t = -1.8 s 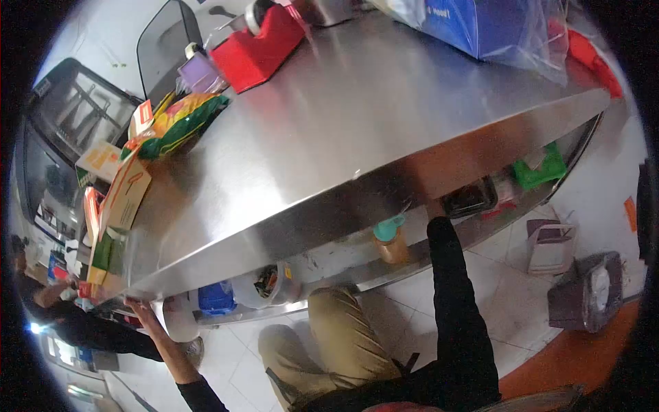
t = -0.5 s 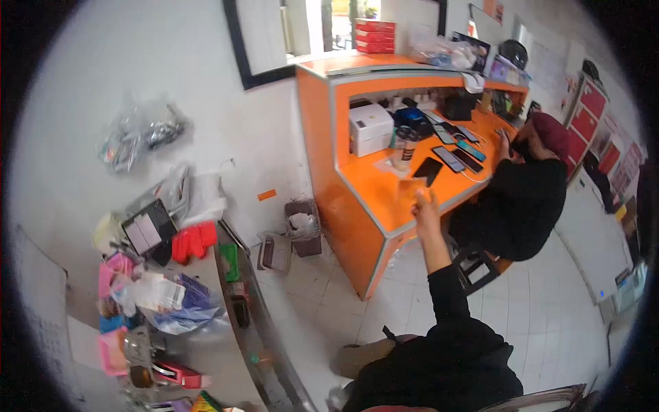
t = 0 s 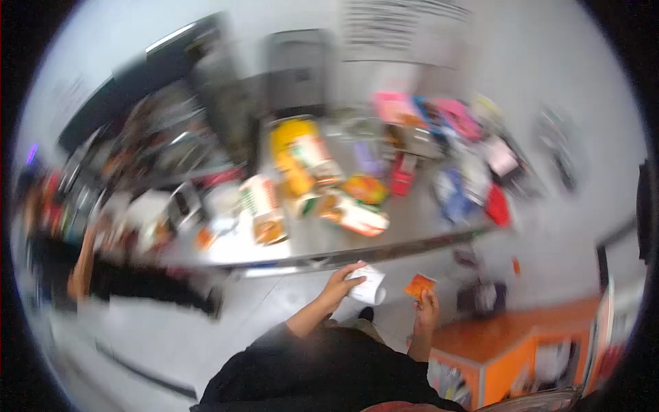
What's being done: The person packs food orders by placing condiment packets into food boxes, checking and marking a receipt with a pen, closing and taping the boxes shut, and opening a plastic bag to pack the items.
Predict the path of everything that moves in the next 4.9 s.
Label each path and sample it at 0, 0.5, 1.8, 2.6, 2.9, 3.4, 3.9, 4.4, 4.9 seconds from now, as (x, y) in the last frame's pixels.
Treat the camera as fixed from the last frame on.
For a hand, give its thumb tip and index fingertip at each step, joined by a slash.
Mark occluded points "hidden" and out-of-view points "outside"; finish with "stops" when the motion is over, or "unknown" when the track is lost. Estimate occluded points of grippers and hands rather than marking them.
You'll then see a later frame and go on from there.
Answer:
orange condiment packet: (420, 286) (282, 273) (204, 233) stops
white printed receipt: (367, 284) (207, 304) (204, 215) (272, 265) (332, 256) (351, 259) (379, 188) (410, 174) (430, 182)
food box with golden nuggets: (353, 213) (353, 213) (353, 213) (353, 213) (345, 217) stops
green and yellow condiment bag: (364, 190) (364, 190) (364, 190) (364, 190) (364, 190) (358, 183) (472, 220) (550, 174) (524, 156)
left hand: (363, 279)/(364, 266) (201, 304)/(192, 298) (216, 232)/(180, 192) (267, 240)/(265, 240) (328, 234)/(322, 248) (344, 234)/(339, 248) (373, 179)/(369, 175) (406, 171)/(399, 162) (430, 186)/(420, 175)
right hand: (427, 291)/(427, 288) (269, 269)/(269, 265) (359, 240)/(348, 242) (391, 227)/(395, 226) (373, 223)/(370, 232) (374, 187)/(372, 175) (497, 201)/(490, 202) (556, 169)/(557, 172) (462, 206)/(455, 206)

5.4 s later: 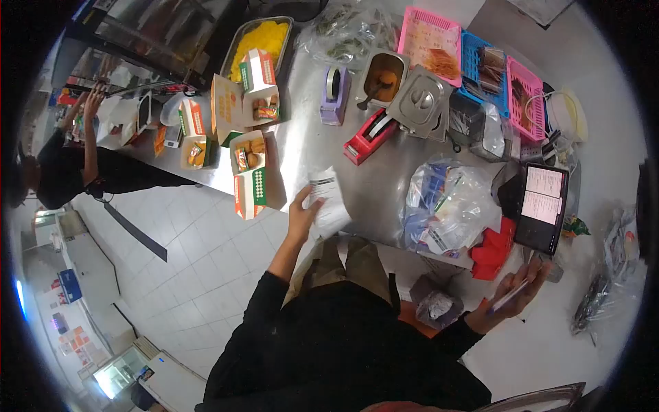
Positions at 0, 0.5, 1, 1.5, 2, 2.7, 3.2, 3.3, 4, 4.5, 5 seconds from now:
white printed receipt: (327, 203) (317, 181) (314, 177) stops
purple ballpoint pen: (512, 294) (346, 187) (324, 181) (332, 183) (342, 212) (324, 189) (323, 200) stops
left hand: (322, 201)/(314, 188) (316, 184)/(303, 158) (317, 189)/(301, 153) (317, 189)/(303, 153) (321, 191)/(301, 153) (317, 189)/(299, 153) (313, 187)/(300, 155) stops
right hand: (527, 291)/(544, 267) (329, 180)/(326, 179) (313, 174)/(314, 170) (318, 174)/(320, 170) (330, 202)/(339, 200) (318, 183)/(319, 173) (317, 189)/(319, 178) stops

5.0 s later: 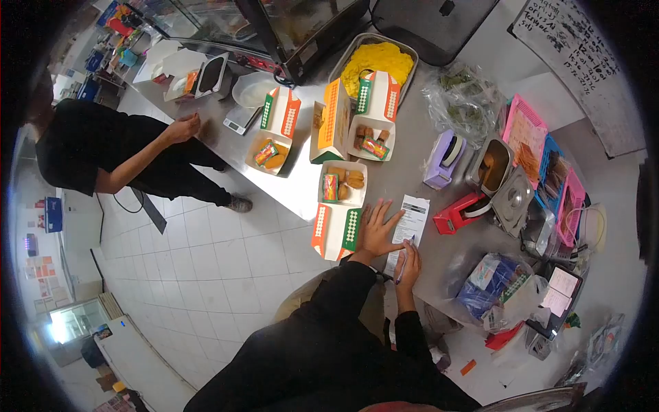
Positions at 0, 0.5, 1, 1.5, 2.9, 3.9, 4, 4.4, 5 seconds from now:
purple ballpoint pen: (405, 261) (422, 265) (418, 271) (420, 273) (413, 279) (440, 272) (439, 262) (417, 240) (434, 251)
left hand: (405, 244)/(404, 210) (408, 240)/(404, 209) (397, 223)/(403, 208) (396, 223)/(401, 207) (396, 223)/(402, 208) (399, 232)/(402, 207) (400, 233)/(402, 207) (402, 235)/(401, 207) (398, 231)/(401, 208)
right hand: (402, 252)/(407, 242) (418, 255)/(425, 250) (406, 261)/(417, 260) (407, 263)/(419, 262) (398, 273)/(412, 268) (435, 261)/(435, 253) (434, 248)/(431, 242) (407, 234)/(410, 231) (420, 243)/(424, 241)

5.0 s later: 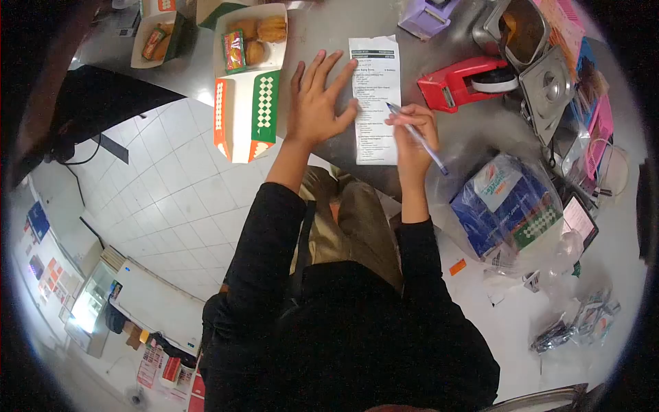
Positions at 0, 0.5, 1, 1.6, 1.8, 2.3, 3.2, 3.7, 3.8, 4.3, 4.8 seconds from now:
purple ballpoint pen: (418, 139) (387, 147) (394, 148) (398, 141) (401, 144) (403, 142) (397, 146) (393, 151) (385, 153) (347, 186) (397, 178)
left hand: (354, 102)/(356, 62) (352, 94)/(357, 65) (353, 93)/(353, 62) (351, 91)/(348, 60) (351, 91)/(349, 59) (349, 89)/(347, 58) (351, 88)/(355, 60) (347, 92)/(354, 61) (349, 92)/(354, 61) (354, 90)/(350, 59) (359, 94)/(353, 63)
right hand: (394, 122)/(400, 120) (371, 129)/(375, 125) (382, 128)/(385, 124) (387, 124)/(390, 116) (381, 130)/(382, 123) (384, 128)/(382, 124) (386, 127)/(386, 117) (380, 130)/(378, 127) (371, 134)/(369, 132) (327, 176)/(326, 163) (380, 162)/(393, 154)

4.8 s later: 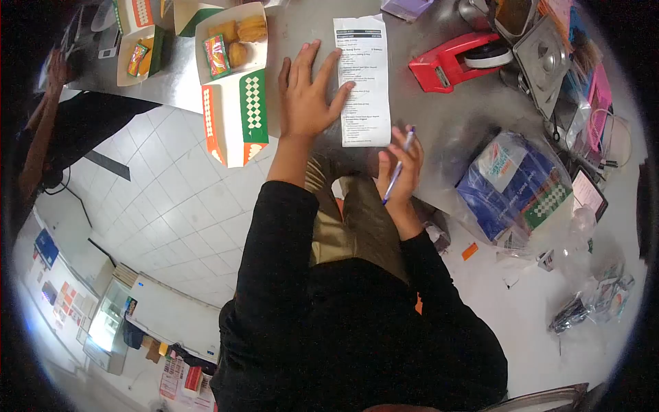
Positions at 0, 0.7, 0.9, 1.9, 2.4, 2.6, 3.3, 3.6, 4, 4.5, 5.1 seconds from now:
white printed receipt: (364, 81) (364, 80) (365, 79) (364, 81) (364, 82) (364, 82) (365, 81) (367, 81) (350, 80) stops
purple ballpoint pen: (398, 166) (392, 147) (388, 136) (390, 153) (399, 153) (395, 159) (414, 154) (375, 102) (377, 90) (394, 84) (394, 84)
right hand: (379, 151)/(392, 142) (375, 128)/(370, 122) (363, 121)/(367, 115) (370, 138)/(374, 134) (378, 137)/(384, 135) (372, 146)/(377, 144) (380, 142)/(387, 140) (375, 100)/(365, 82) (389, 85)/(381, 58) (257, 135)/(235, 116) (238, 51)/(266, 37)

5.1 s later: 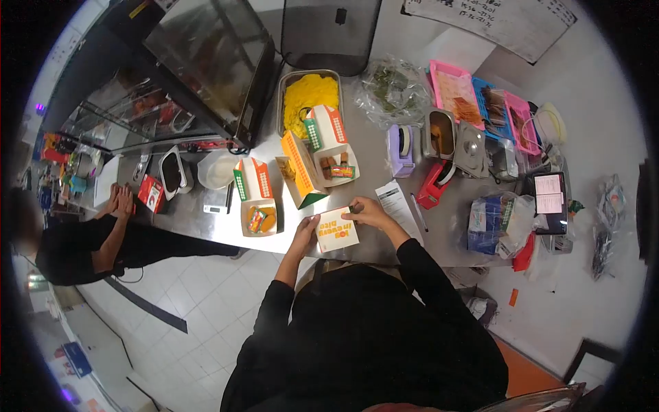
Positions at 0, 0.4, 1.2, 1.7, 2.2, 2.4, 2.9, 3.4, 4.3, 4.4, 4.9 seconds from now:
food box with golden nuggets: (336, 230) (338, 229) (330, 230) (337, 253) (330, 235) (360, 222) (385, 220) stops
food box with brown fried pieces: (332, 146) (332, 146) (332, 146) (332, 146) (332, 146) (332, 146) (332, 146) (358, 170) (353, 201) (353, 204) (356, 211)
left hand: (318, 215)/(321, 219) (322, 212)/(323, 214) (315, 215)/(315, 215) (333, 231)/(334, 224) (321, 215)/(322, 214) (294, 217)/(264, 193) outside (322, 223)/(298, 183) (333, 193)/(337, 199) (330, 196)/(336, 200) (342, 206)/(332, 207)
right hand: (344, 217)/(351, 208) (350, 217)/(356, 214) (410, 172)/(405, 173) (350, 232)/(357, 237) (367, 209)/(341, 212) (367, 215)/(369, 202) (345, 136)/(350, 127) (379, 172)/(378, 165) (361, 186)/(363, 182) (358, 190)/(360, 185) (362, 191)/(366, 179)

